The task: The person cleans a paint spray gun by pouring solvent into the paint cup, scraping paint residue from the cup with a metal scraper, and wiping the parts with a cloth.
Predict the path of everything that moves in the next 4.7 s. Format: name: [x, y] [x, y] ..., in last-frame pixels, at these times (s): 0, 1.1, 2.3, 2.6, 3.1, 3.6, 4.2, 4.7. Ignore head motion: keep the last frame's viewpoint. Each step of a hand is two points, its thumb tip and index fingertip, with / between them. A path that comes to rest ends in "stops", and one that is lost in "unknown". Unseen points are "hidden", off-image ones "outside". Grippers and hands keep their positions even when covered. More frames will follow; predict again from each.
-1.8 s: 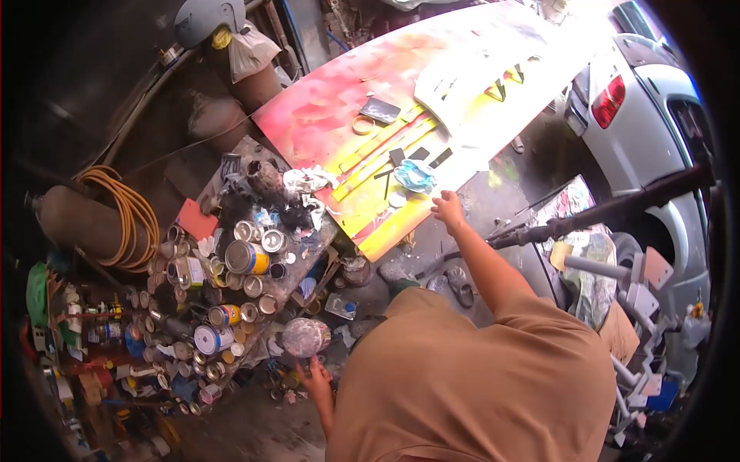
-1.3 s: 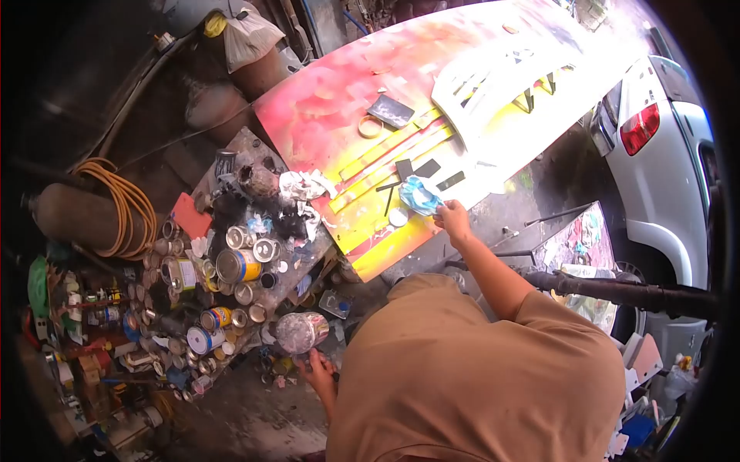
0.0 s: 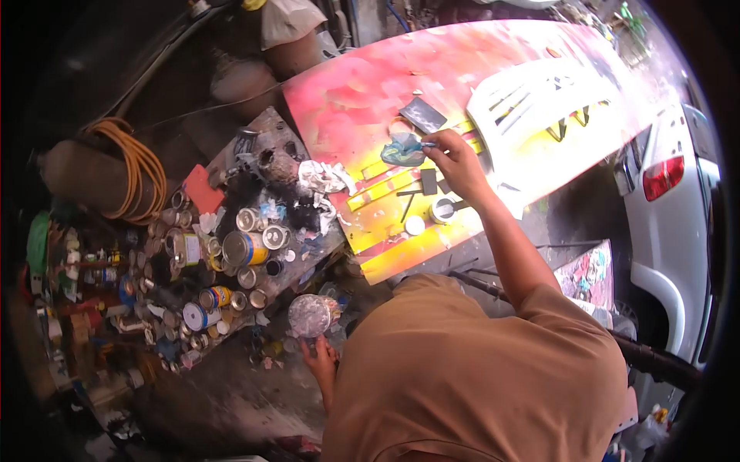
paint spray gun with metal cup: [314, 329] [335, 316] [334, 311] [351, 279] [398, 221] [412, 205] [434, 198] [461, 202]
round paint-stained cup lid: [309, 315] [349, 302] [366, 233] stops
crumpled blue and white cloth: [404, 150] [327, 153] stops
flat dark metal scraper: [459, 206] [459, 206] [459, 206] [459, 206] [470, 200] [477, 208] [480, 212] [481, 214]
left hand: [319, 335]/[305, 330] [344, 329]/[326, 319] [332, 332]/[315, 314] [335, 298]/[326, 280] [381, 239]/[370, 217] [403, 222]/[383, 200] [429, 220]/[410, 186] [444, 225]/[445, 188]
right hand: [426, 151]/[424, 141] [355, 313]/[327, 301] [372, 228]/[373, 234] [444, 227]/[446, 229] [469, 203]/[472, 203] [487, 211]/[485, 211] [488, 215]/[488, 217] [487, 218]/[489, 216]

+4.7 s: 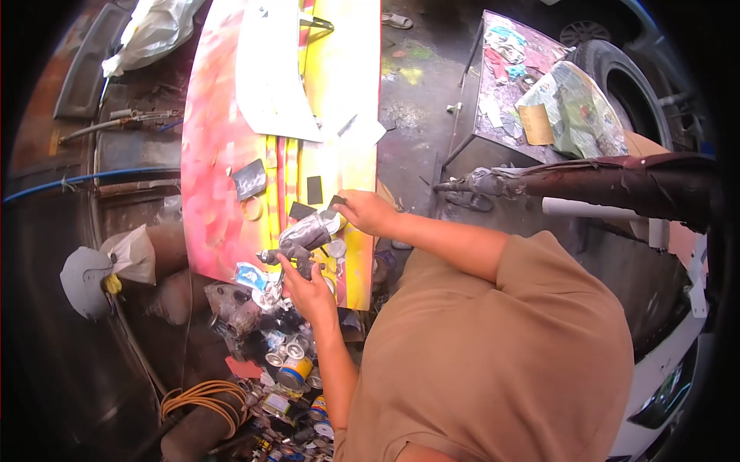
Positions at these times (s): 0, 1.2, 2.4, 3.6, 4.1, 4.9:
flat dark metal scraper: [335, 204] [338, 207] [336, 208] [338, 207] [339, 212] [340, 219]

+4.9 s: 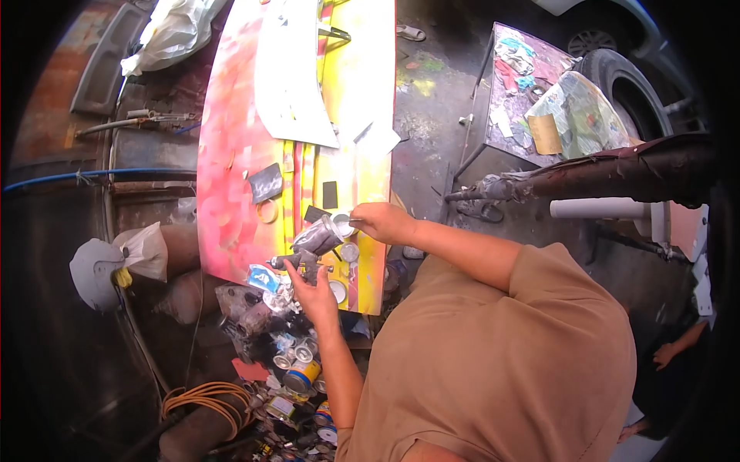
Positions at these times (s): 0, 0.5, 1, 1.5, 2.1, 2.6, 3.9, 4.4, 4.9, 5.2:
paint spray gun with metal cup: [312, 244] [305, 258] [333, 324] [360, 375] [427, 414] [456, 397] [438, 339] [447, 337] stops
flat dark metal scraper: [356, 221] [343, 215] [339, 195] [333, 204] stops
blue rectangular solvent can: hidden [399, 317] [399, 317] [399, 317] [399, 317] [399, 317] [420, 336] stops
left hand: [323, 268]/[287, 260] [306, 278]/[295, 278] [346, 339]/[333, 334] [377, 379]/[366, 383] [438, 417]/[439, 419] [471, 402]/[465, 401] [442, 338]/[447, 341] [449, 337]/[457, 342] stops
right hand: [354, 227]/[357, 222] [350, 214]/[352, 208] [334, 196]/[337, 188] [340, 297]/[343, 294] [386, 376]/[381, 373] [421, 357]/[402, 345] [425, 329]/[417, 339] [434, 333]/[429, 341] stops

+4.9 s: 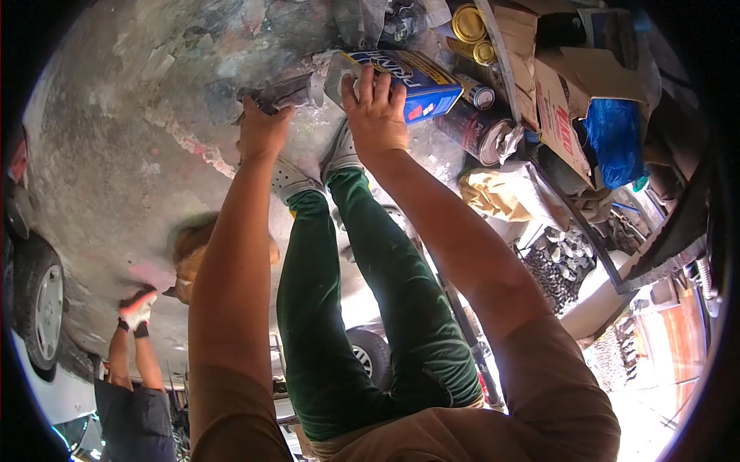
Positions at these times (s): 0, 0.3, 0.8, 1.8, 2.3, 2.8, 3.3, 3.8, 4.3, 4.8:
paint spray gun with metal cup: [287, 91] [292, 91] [380, 76] [626, 355] outside [604, 453] [643, 398] [663, 372] [656, 369] [648, 359]
round paint-stained cup lid: [619, 312] [619, 312] [619, 312] [619, 312] [619, 312] [619, 312] [619, 312] [619, 312] [623, 308] [649, 391]
blue rectangular solvent can: [397, 84] [403, 85] [457, 95] [488, 102] stops
left hand: [290, 107]/[245, 96] [293, 108]/[251, 95] [359, 96]/[337, 77] [596, 410]/[596, 342] outside outside/[249, 449] [604, 438]/[617, 407] [648, 393]/[650, 373] [655, 387]/[663, 366] [646, 379]/[651, 358]
right hand: [362, 112]/[349, 75] [373, 113]/[362, 76] [452, 119]/[489, 94] [544, 430]/[602, 377] outside outside [613, 421]/[633, 406] [638, 399]/[651, 378] [618, 324]/[634, 310] [643, 407]/[650, 396]

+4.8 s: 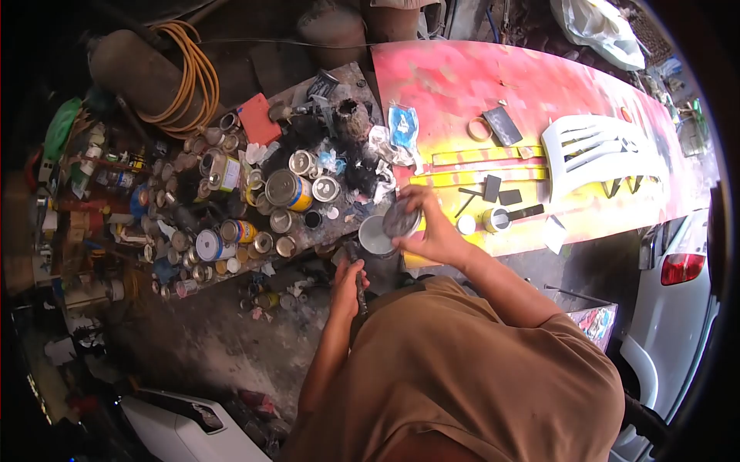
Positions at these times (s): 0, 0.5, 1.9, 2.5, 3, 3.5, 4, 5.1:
paint spray gun with metal cup: [369, 243] [381, 268] [285, 385] [269, 385] [271, 402] [268, 400] [263, 398] [288, 345]
round paint-stained cup lid: [401, 217] [385, 260] [273, 375] [255, 380] [256, 396] [253, 393] [249, 389] [284, 330]
left hand: [359, 262]/[356, 251] [365, 273]/[363, 258] [352, 411]/[347, 408] [358, 409]/[364, 409] [365, 411]/[370, 409] [363, 412]/[369, 411] [367, 408]/[367, 406] [310, 374]/[304, 359]
right hand: [396, 243]/[408, 207] [388, 286]/[379, 249] [311, 397]/[301, 379] [296, 393]/[287, 384] [292, 404]/[283, 398] [292, 402]/[282, 396] [285, 408]/[276, 396] [312, 371]/[300, 355]

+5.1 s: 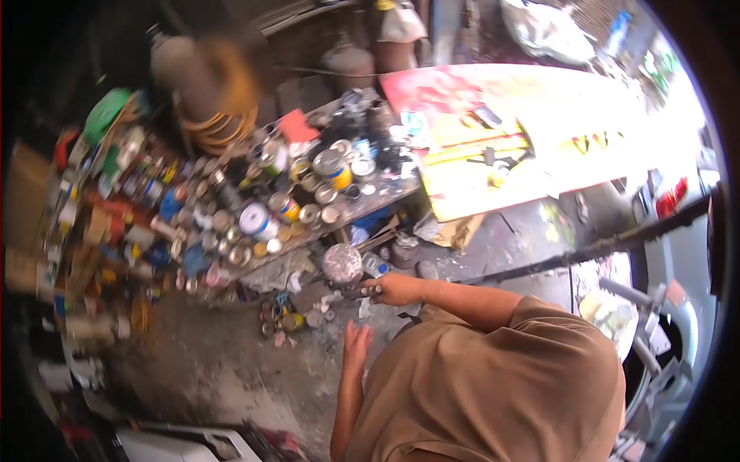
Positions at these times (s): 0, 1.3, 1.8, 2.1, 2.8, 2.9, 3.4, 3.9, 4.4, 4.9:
paint spray gun with metal cup: [347, 276] [438, 144] [415, 145] [422, 150] [435, 147] [435, 148] [450, 144] [455, 137] [459, 134] [463, 131]
round paint-stained cup lid: [342, 262] [435, 134] [408, 134] [415, 141] [420, 130] [419, 132] [437, 123] [445, 116] [449, 113] [454, 112]
flat dark metal scraper: [521, 158] [521, 158] [466, 143] [458, 149] [469, 144] [475, 141] stops
small open paint tin: [498, 174] [508, 160] [459, 158] [450, 163] [451, 170] stops
left hand: [364, 326]/[354, 320] [433, 147]/[431, 147] [409, 150]/[411, 152] [412, 155]/[416, 159] [434, 156]/[435, 165] [432, 156]/[435, 165] [447, 147]/[446, 159] [452, 141]/[450, 150] [455, 139]/[456, 148] [461, 137]/[462, 147]
right hand: [373, 303]/[359, 288] [499, 172]/[512, 153] [455, 174]/[459, 149] [448, 180]/[453, 155] [469, 147]/[471, 148] [475, 145]/[476, 145] stops

